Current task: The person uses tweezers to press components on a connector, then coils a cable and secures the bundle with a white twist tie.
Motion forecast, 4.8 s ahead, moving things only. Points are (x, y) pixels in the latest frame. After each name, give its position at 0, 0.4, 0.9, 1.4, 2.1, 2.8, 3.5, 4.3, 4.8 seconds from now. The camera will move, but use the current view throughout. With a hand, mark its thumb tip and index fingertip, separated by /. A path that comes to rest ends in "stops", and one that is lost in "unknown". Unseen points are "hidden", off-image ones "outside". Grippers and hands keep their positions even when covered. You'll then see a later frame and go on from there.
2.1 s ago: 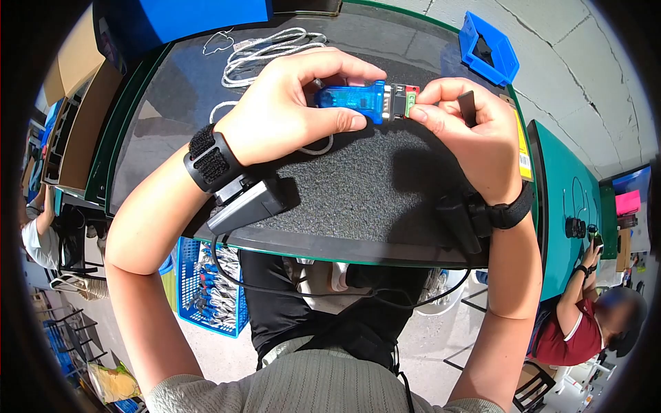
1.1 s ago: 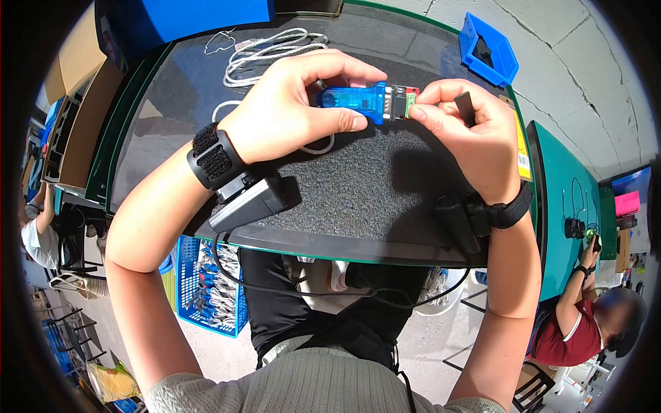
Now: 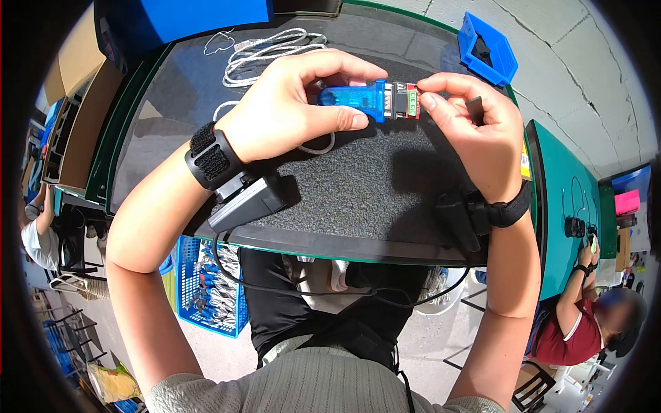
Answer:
blue serial adapter with silver cable: (355, 99) (356, 112) (357, 103) (357, 101) (358, 97) (364, 98) (370, 103) stops
black tweezers: (473, 109) (462, 119) (458, 110) (468, 102) (473, 94) (461, 101) (464, 104) (471, 108) (475, 113)
right hand: (431, 103)/(427, 90) (435, 121)/(426, 104) (428, 117)/(427, 104) (435, 102)/(430, 97) (436, 85)/(431, 83) (426, 96)/(417, 98) (423, 100)/(416, 94) stops

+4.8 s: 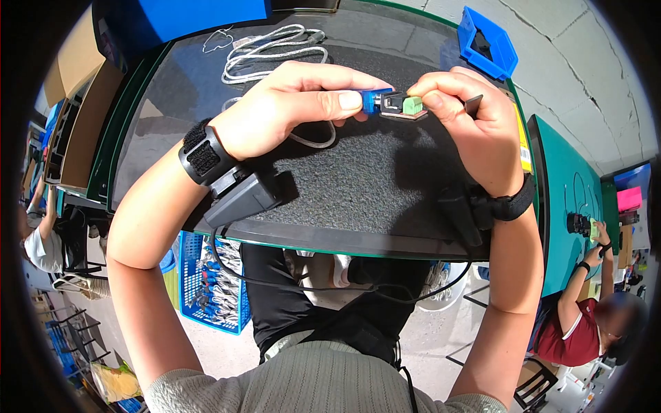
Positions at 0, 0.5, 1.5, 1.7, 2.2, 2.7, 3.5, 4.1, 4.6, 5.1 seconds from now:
blue serial adapter with silver cable: (369, 101) (370, 105) (368, 109) (367, 110) (367, 110) (366, 109) (367, 112) (367, 98) (358, 96) (355, 98)
black tweezers: (472, 106) (477, 113) (479, 118) (478, 119) (478, 120) (479, 122) (482, 126) (479, 105) (471, 97) (467, 98)
left hand: (361, 102)/(384, 88) (362, 106)/(384, 94) (362, 110)/(383, 98) (363, 111)/(384, 99) (363, 109)/(384, 99) (364, 109)/(386, 98) (361, 113)/(386, 100) (366, 113)/(388, 88) (364, 126)/(382, 75) (361, 126)/(380, 78)
right hand: (422, 96)/(417, 90) (423, 104)/(419, 95) (421, 111)/(418, 100) (422, 111)/(419, 99) (422, 112)/(420, 102) (423, 112)/(419, 101) (425, 118)/(421, 105) (430, 99)/(422, 92) (429, 91)/(416, 99) (420, 97)/(413, 105)

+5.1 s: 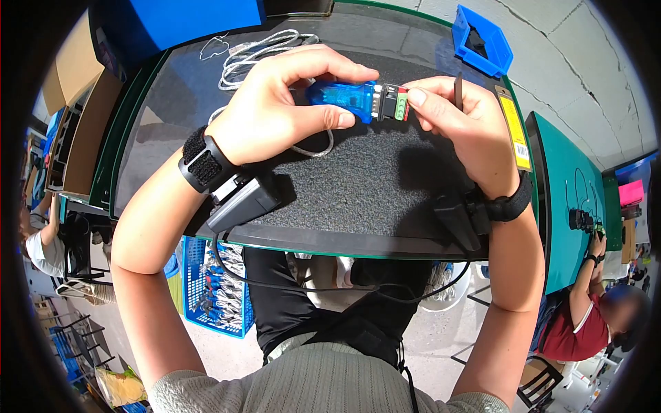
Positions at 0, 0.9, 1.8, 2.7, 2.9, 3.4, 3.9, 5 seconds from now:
black tweezers: (459, 93) (451, 100) (453, 98) (450, 99) (450, 98) (453, 99) (438, 103) (457, 92)
right hand: (411, 94)/(404, 103) (409, 97)/(410, 114) (408, 95)/(405, 108) (407, 98)/(404, 111) (408, 96)/(404, 110) (417, 95)/(409, 86) (418, 108)/(410, 92) (410, 97)/(398, 76)

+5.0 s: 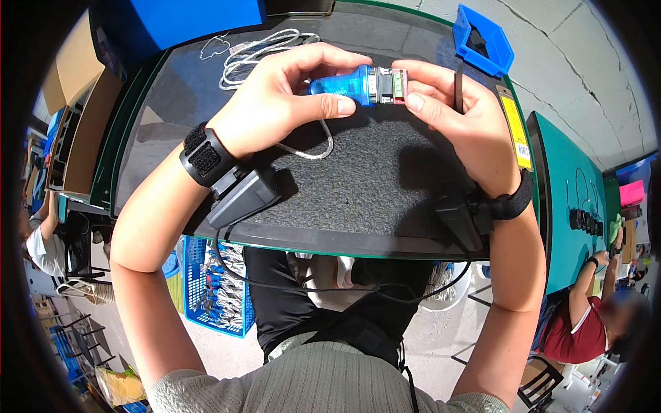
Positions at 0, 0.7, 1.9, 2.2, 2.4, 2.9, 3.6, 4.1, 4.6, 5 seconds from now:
blue serial adapter with silver cable: (346, 87) (344, 89) (343, 90) (347, 91) (346, 90) (346, 72) (407, 65) (409, 67) (404, 72) (404, 74)
black tweezers: (459, 92) (450, 95) (437, 97) (434, 95) (429, 92) (443, 72) hidden hidden hidden hidden
left hand: (351, 111)/(365, 66) (351, 113)/(366, 66) (348, 112)/(366, 68) (345, 112)/(354, 74) (345, 107)/(352, 72) (330, 90)/(349, 51) (328, 80)/(333, 45) (321, 62)/(326, 45) stops
right hand: (411, 97)/(399, 76) (405, 106)/(397, 69) (392, 117)/(390, 71) (387, 112)/(387, 74) (385, 107)/(383, 70) (448, 88)/(442, 69) (418, 92)/(420, 46) (415, 96)/(423, 46) (409, 102)/(415, 59) (408, 104)/(413, 58)

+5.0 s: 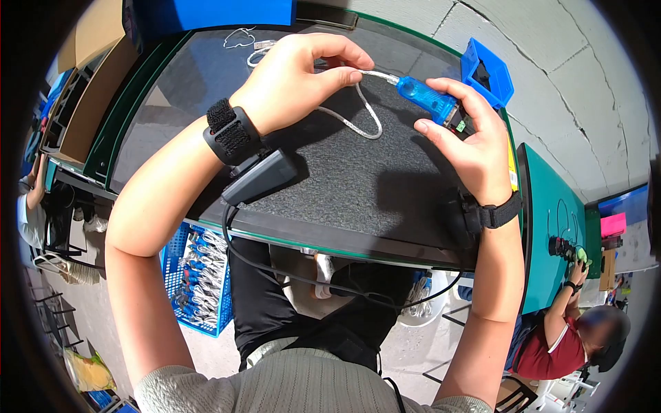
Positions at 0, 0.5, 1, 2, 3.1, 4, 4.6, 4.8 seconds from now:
blue serial adapter with silver cable: (427, 99) (446, 84) (396, 132) (378, 141) (426, 124) (401, 120) (384, 124) (385, 126)
left hand: (359, 76)/(364, 65) (338, 37)/outside outside (347, 15)/outside (373, 55)/(392, 37) (379, 84)/(382, 61) (374, 75)/(378, 43) (375, 78)/(382, 42)
right hand: (426, 125)/(436, 87) (444, 103)/(453, 87) (423, 118)/(417, 90) (405, 33)/(367, 24) (486, 25)/(452, 14) (469, 26)/(432, 13) (439, 32)/(411, 22) (432, 34)/(405, 20)

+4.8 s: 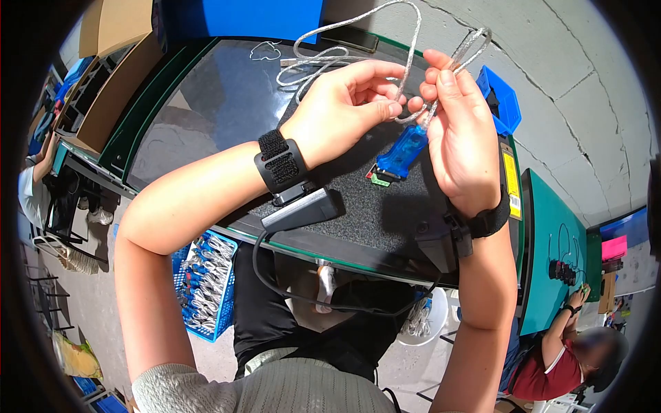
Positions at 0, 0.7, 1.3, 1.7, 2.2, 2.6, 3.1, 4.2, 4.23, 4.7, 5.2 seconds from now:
blue serial adapter with silver cable: (404, 152) (409, 157) (410, 144) (404, 148) (427, 143) (413, 173) (405, 150) (407, 147) (410, 147) (428, 139) (411, 150)
left hand: (398, 108)/(405, 74) (413, 128)/(426, 82) (396, 66)/(407, 38) (407, 104)/(433, 73) (393, 91)/(401, 65) (398, 104)/(402, 100) (404, 82)/(411, 80) (396, 75)/(399, 68) (388, 67)/(392, 58) (370, 50)/(379, 63) (395, 82)/(398, 51)
right hand: (451, 72)/(428, 56) (444, 71)/(417, 61) (459, 67)/(437, 61) (452, 68)/(426, 57) (501, 67)/(481, 55) (489, 71)/(457, 64) (443, 68)/(421, 59) (450, 67)/(424, 58) (457, 67)/(432, 56) (492, 68)/(468, 52) (454, 70)/(431, 59)

